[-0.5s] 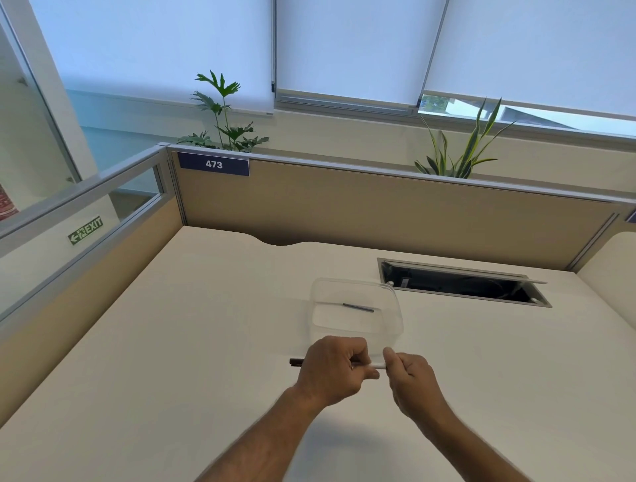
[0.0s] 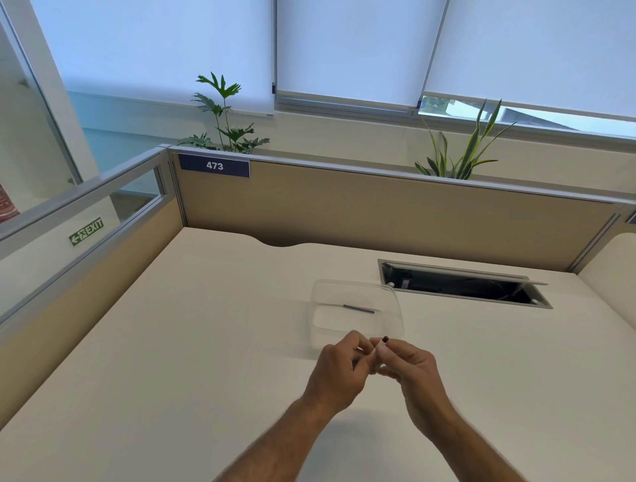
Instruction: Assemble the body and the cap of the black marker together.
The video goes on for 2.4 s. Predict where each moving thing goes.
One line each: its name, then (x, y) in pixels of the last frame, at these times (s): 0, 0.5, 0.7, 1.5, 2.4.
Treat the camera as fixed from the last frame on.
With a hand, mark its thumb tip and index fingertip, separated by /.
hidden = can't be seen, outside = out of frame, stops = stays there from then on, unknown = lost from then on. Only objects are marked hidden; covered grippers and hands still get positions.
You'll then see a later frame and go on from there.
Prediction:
black-capped white marker: (376, 351) (405, 351) (407, 356) (395, 354) (362, 410)
left hand: (382, 352)/(373, 351) (346, 397)/(318, 353) (344, 414)/(309, 364) (342, 422)/(306, 384) (339, 421)/(305, 384)
right hand: (377, 346)/(365, 347) (411, 316)/(391, 324) (418, 308)/(408, 351) (399, 312)/(396, 351) (375, 427)/(357, 438)

